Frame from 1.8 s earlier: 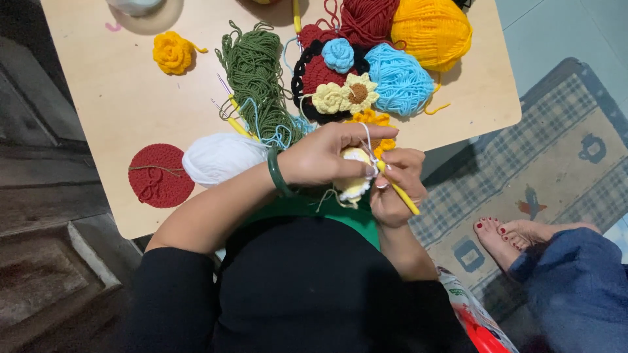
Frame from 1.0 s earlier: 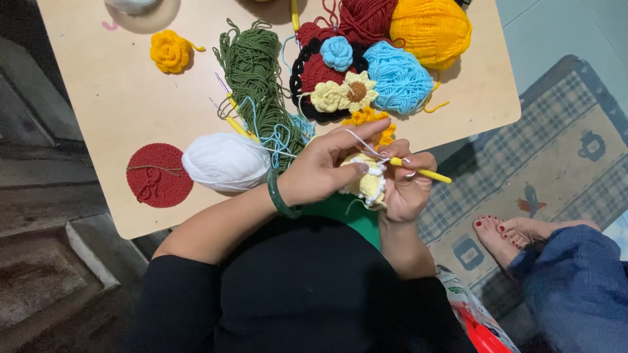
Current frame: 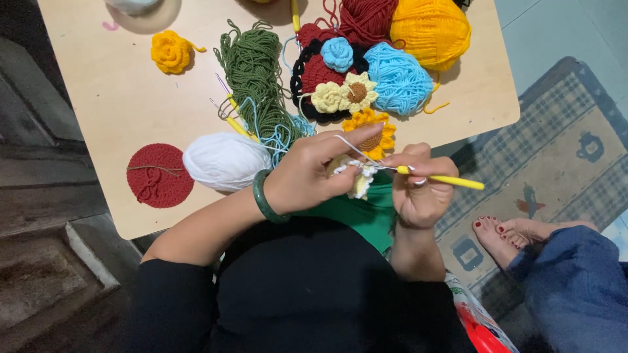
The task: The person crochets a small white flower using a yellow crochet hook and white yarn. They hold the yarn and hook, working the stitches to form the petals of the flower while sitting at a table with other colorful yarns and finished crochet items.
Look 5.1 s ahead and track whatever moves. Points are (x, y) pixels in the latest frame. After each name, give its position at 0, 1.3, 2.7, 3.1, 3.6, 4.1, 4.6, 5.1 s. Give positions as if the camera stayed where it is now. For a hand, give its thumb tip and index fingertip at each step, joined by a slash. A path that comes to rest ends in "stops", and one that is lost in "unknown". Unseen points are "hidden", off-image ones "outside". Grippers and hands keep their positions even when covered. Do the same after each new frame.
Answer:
yellow crochet hook: (428, 176) (429, 197) (400, 212) (405, 201) (412, 205) (419, 199) (417, 191) (406, 205)
left hand: (357, 166)/(379, 123) (354, 168)/(374, 130) (369, 175)/(372, 122) (369, 174)/(378, 115) (352, 169)/(375, 109) (354, 164)/(380, 122) (371, 171)/(381, 114) (372, 167)/(378, 100)
right hand: (421, 176)/(413, 174) (408, 190)/(400, 187) (384, 211)/(389, 200) (383, 203)/(392, 200) (401, 214)/(388, 199) (400, 206)/(389, 183) (411, 197)/(395, 184) (395, 209)/(383, 192)

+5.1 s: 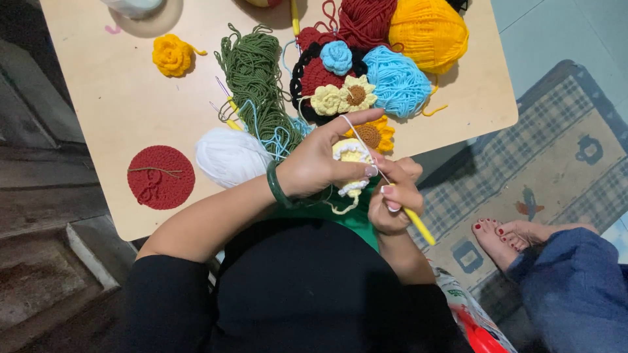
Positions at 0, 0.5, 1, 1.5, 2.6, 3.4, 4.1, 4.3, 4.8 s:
yellow crochet hook: (404, 207) (402, 207) (410, 181) (411, 176) (417, 175) (414, 194) (412, 167) (415, 168) (414, 190)
white and pale yellow crochet flower: (352, 167) (354, 170) (356, 167) (350, 167) (347, 175) (368, 178) (368, 190) (368, 188) (363, 184)
left hand: (371, 169)/(377, 103) (369, 168)/(382, 112) (367, 162)/(381, 104) (361, 162)/(378, 103) (357, 156)/(372, 106) (374, 178)/(387, 121) (339, 157)/(356, 139) (344, 172)/(355, 163) (341, 166)/(360, 144)
right hand: (393, 211)/(381, 194) (392, 212)/(382, 194) (416, 184)/(402, 181) (416, 175)/(401, 174) (417, 172)/(397, 179) (391, 188)/(387, 179) (408, 171)/(394, 166) (407, 173)/(391, 169) (403, 194)/(392, 184)

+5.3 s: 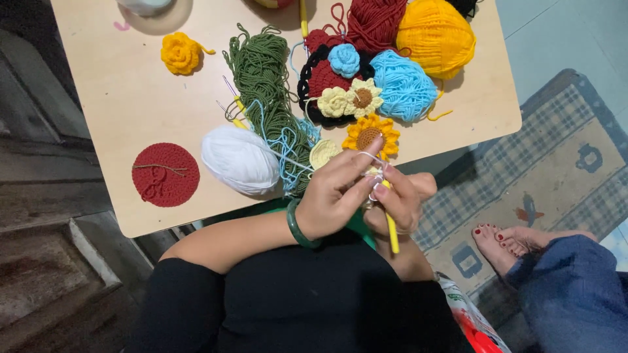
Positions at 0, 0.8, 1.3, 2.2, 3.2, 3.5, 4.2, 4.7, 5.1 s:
yellow crochet hook: (390, 210) (414, 191) (420, 186) (406, 206) (416, 187) (393, 199) (405, 185) (416, 187) (393, 192)
white and pale yellow crochet flower: (371, 182) (357, 189) (351, 190) (367, 193) (345, 187) (355, 181) (345, 180) (334, 181) (354, 183)
left hand: (375, 180)/(379, 145) (373, 174)/(378, 131) (371, 173)/(379, 133) (383, 182)/(396, 145) (362, 177)/(388, 146) (370, 171)/(382, 162) (362, 167)/(385, 152) (354, 169)/(387, 144) (367, 175)/(395, 138)
right hand: (368, 190)/(372, 197) (409, 193)/(401, 189) (417, 189)/(408, 187) (392, 196)/(392, 195) (418, 189)/(408, 184) (383, 196)/(376, 188) (400, 186)/(397, 183) (417, 189)/(405, 191) (376, 192)/(382, 180)

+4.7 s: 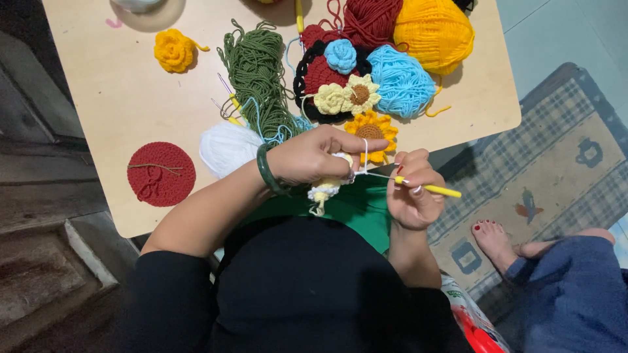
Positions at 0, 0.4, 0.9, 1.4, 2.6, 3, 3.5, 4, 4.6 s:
yellow crochet hook: (414, 184) (390, 189) (404, 172) (401, 169) (394, 171) (392, 172) (394, 180) (406, 168) (413, 169)
white and pale yellow crochet flower: (332, 178) (351, 181) (361, 175) (364, 170) (357, 161) (354, 165) (357, 161) (365, 170) (361, 174)
left hand: (351, 167)/(384, 141) (364, 172)/(392, 135) (353, 158)/(382, 140) (362, 173)/(381, 129) (361, 159)/(363, 129) (352, 152)/(355, 131) (368, 165)/(369, 115) (350, 161)/(364, 120) (350, 158)/(368, 122)
right hand: (415, 186)/(404, 188) (374, 190)/(380, 177) (401, 176)/(391, 166) (396, 171)/(387, 163) (384, 163)/(378, 152) (384, 171)/(376, 157) (382, 174)/(376, 160) (408, 167)/(395, 161) (414, 167)/(400, 163)

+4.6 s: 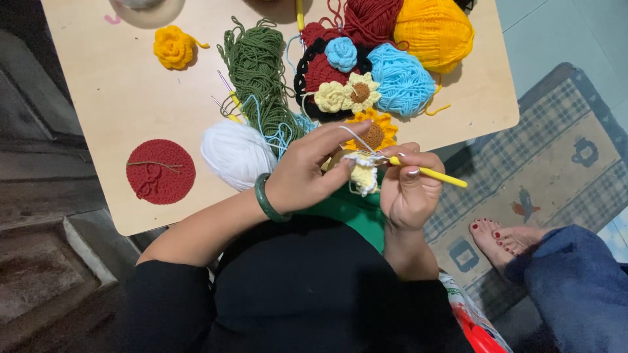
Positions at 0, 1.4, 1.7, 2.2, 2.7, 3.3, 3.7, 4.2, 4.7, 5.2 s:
yellow crochet hook: (414, 169) (410, 213) (403, 210) (397, 210) (398, 203) (422, 189) (405, 216) (413, 197) (411, 190) (401, 166)
white and pale yellow crochet flower: (363, 174) (356, 176) (362, 179) (370, 183) (354, 183) (345, 180) (334, 183) (352, 169) (355, 171) (348, 170)
left hand: (351, 157)/(370, 121) (347, 162)/(362, 153) (348, 168)/(368, 140) (363, 176)/(373, 123) (352, 175)/(369, 123) (345, 160)/(380, 132) (340, 163)/(376, 147) (375, 173)/(382, 115) (372, 164)/(385, 113) (368, 166)/(386, 115)
right hand: (415, 166)/(401, 163) (391, 209)/(382, 194) (384, 203)/(379, 191) (387, 212)/(383, 198) (389, 214)/(382, 200) (424, 199)/(404, 186) (389, 230)/(370, 206) (406, 204)/(389, 189) (409, 191)/(397, 182) (409, 164)/(398, 159)

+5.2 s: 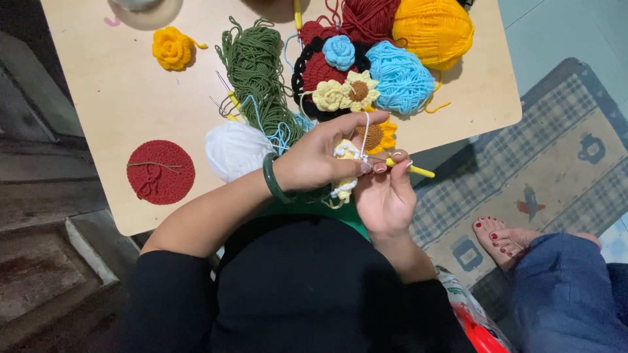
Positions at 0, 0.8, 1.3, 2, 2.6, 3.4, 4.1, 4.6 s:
yellow crochet hook: (400, 165) (410, 188) (415, 192) (412, 198) (414, 178) (405, 165) (410, 181) (405, 187)
white and pale yellow crochet flower: (345, 170) (336, 178) (338, 178) (336, 182) (336, 180) (342, 173) (337, 168) (333, 170)
left hand: (366, 165)/(383, 114) (360, 180)/(391, 139) (352, 180)/(387, 150) (344, 179)/(387, 159) (340, 174)/(383, 161) (355, 170)/(397, 142) (350, 165)/(394, 136) (344, 165)/(391, 141)
right hand: (408, 163)/(397, 158) (408, 189)/(389, 187) (410, 195)/(388, 190) (404, 203)/(383, 192) (413, 175)/(392, 178) (403, 161)/(390, 159) (399, 174)/(393, 165) (394, 183)/(383, 175)

